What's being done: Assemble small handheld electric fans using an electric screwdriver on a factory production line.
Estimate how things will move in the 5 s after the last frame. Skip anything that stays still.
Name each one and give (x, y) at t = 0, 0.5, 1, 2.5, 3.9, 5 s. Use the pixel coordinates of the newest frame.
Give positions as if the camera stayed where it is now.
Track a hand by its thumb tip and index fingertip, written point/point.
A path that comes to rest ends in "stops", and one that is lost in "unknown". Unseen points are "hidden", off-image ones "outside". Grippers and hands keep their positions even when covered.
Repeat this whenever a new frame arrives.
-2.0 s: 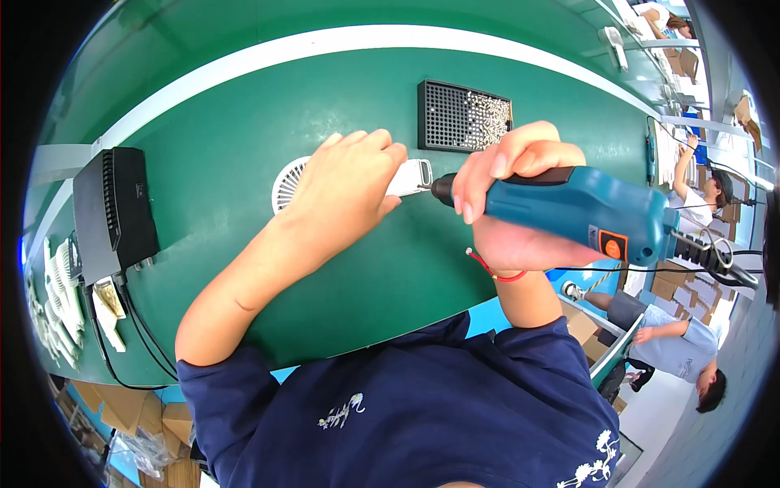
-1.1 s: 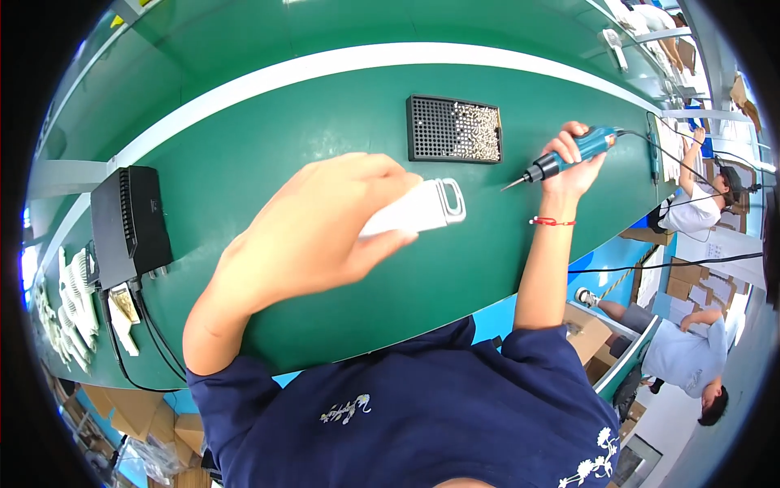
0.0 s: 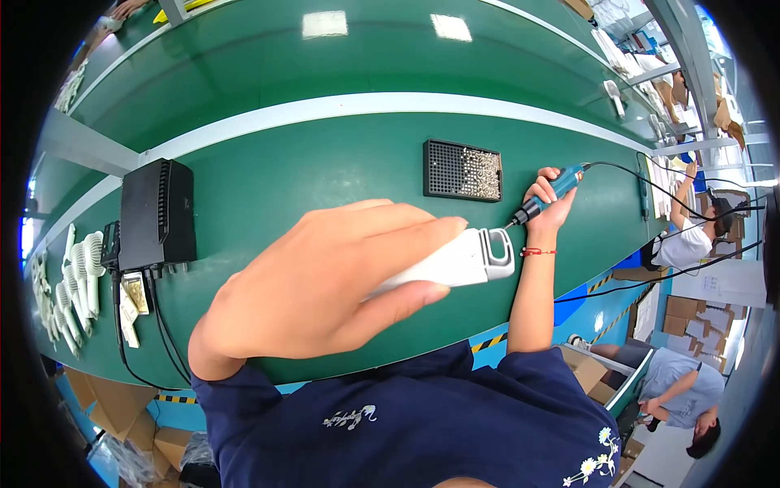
teal electric screwdriver: (552, 190) (550, 191) (550, 191) (548, 194) (567, 179) (543, 188)
white handheld fan: (420, 266) (383, 265) (403, 269) (382, 194) (398, 136) (394, 98)
left hand: (424, 292)/(461, 225) (427, 219)/(454, 203) (434, 256)/(455, 144) (397, 159)/(364, 74) (318, 69)/(321, 84) (324, 106)/(340, 103)

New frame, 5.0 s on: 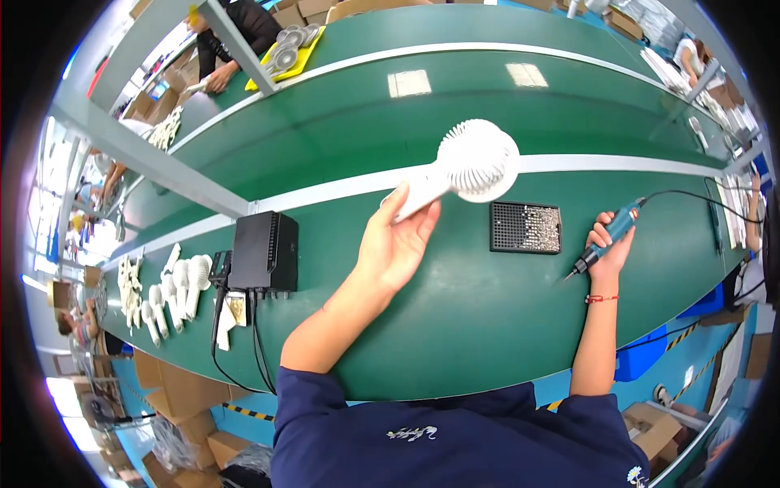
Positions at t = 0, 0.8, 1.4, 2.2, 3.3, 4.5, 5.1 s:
white handheld fan: (453, 171) (370, 167) (378, 177) (414, 167) stops
left hand: (399, 182)/(412, 177) (345, 197)/(406, 202) (345, 210)/(403, 233) (394, 188)/(441, 191) (376, 185)/(425, 192) (429, 196)/(426, 179) (419, 182)/(427, 183)

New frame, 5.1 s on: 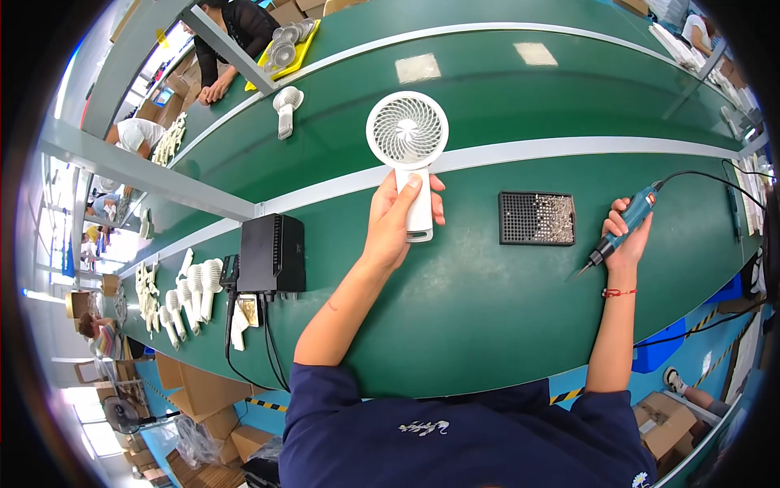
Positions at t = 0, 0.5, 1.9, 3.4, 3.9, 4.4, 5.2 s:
white handheld fan: (411, 156) (410, 164) (411, 172) (405, 180) (405, 183) (404, 182) (414, 181)
left hand: (418, 176)/(427, 176) (410, 186)/(423, 185) (407, 207)/(433, 190) (400, 220)/(437, 197) (399, 223)/(436, 202) (391, 225)/(439, 195) (416, 215)/(440, 205)

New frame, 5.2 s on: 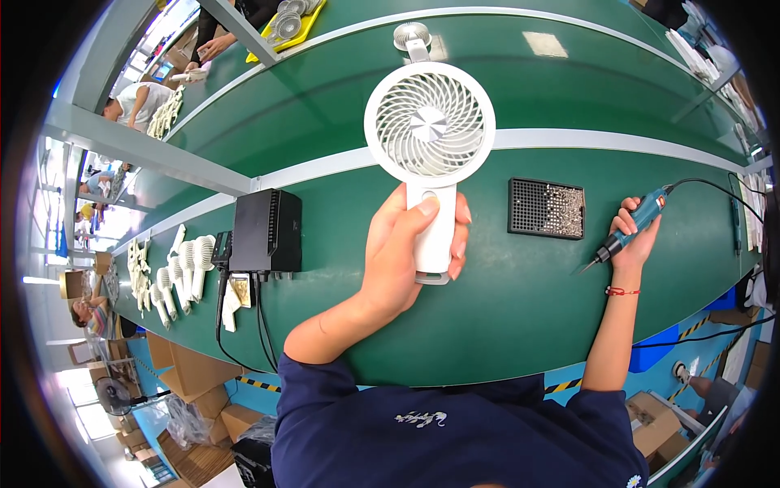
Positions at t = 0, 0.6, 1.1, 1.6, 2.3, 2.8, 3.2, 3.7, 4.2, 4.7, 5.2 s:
white handheld fan: (430, 159) (424, 157) (429, 154) (387, 164) (366, 185) (365, 195) (363, 199) (353, 197) (388, 197) (400, 164) (384, 150)
left hand: (431, 196)/(455, 186) (423, 199)/(448, 195) (427, 183)/(451, 177) (396, 179)/(389, 177) (379, 224)/(367, 203) (363, 233)/(374, 201) (363, 236)/(369, 200) (359, 226)/(368, 204) (392, 221)/(385, 194) (405, 197)/(399, 165) (395, 193)/(385, 150)

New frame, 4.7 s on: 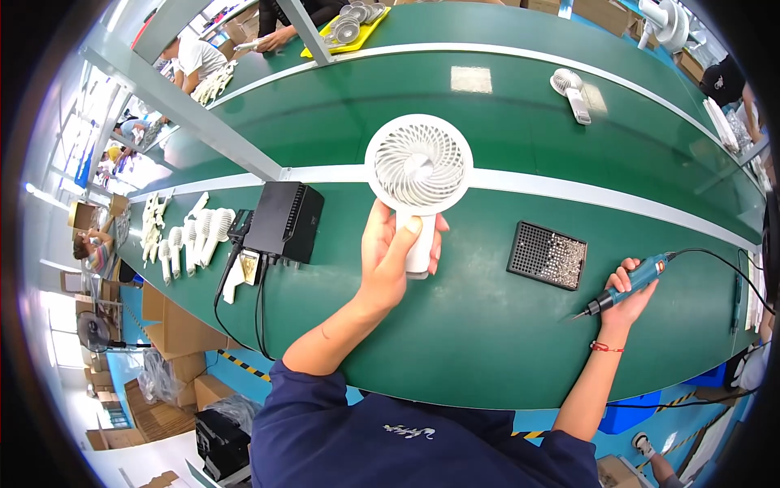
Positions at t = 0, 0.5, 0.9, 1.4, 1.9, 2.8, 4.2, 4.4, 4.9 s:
teal electric screwdriver: (629, 283) (628, 283) (624, 285) (620, 282) (618, 283) (620, 294) (612, 279) (616, 279) (622, 278)
white handheld fan: (418, 188) (406, 173) (389, 179) (358, 198) (343, 200) (537, 50) (581, 48) (581, 48) hidden
white handheld fan: (570, 93) (570, 93) (570, 93) (570, 93) (570, 93) (570, 93) (553, 129) (477, 185) (437, 249)
left hand: (415, 218)/(417, 189) (407, 213)/(407, 173) (390, 199)/(397, 191) (362, 220)/(344, 210) (349, 235)/(330, 214) (533, 56)/(534, 37) (546, 141)/(570, 120) (480, 202)/(504, 167) (441, 265)/(455, 240)
right hand: (655, 274)/(637, 263) (653, 274)/(635, 263) (652, 277)/(634, 264) (649, 272)/(630, 261) (643, 277)/(623, 265) (641, 303)/(617, 283) (637, 281)/(614, 265) (645, 278)/(621, 263) (649, 273)/(629, 260)

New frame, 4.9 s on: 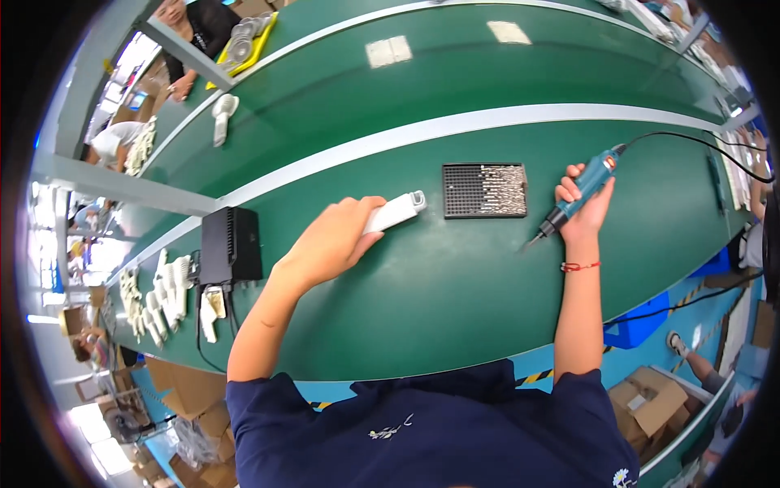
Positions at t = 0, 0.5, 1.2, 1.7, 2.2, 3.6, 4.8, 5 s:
teal electric screwdriver: (581, 189) (590, 174) (556, 146) (549, 183) (542, 183) (520, 190) (572, 193) (561, 197)
white handheld fan: (372, 222) (406, 256) (419, 271) (387, 254) (387, 256) (388, 259) (394, 261) (396, 261)
left hand: (375, 237)/(380, 206) (407, 269)/(411, 236) (429, 275)/(421, 250) (439, 259)/(443, 239) (440, 263)/(440, 256) (443, 267)/(442, 258) (439, 263)/(441, 245) (443, 259)/(444, 238)
right hand: (609, 175)/(582, 168) (667, 197)/(576, 141) (632, 171)/(526, 123) (615, 145)/(556, 142) (605, 150)/(541, 156) (558, 167)/(510, 178) (647, 225)/(568, 155) (628, 233)/(545, 167)

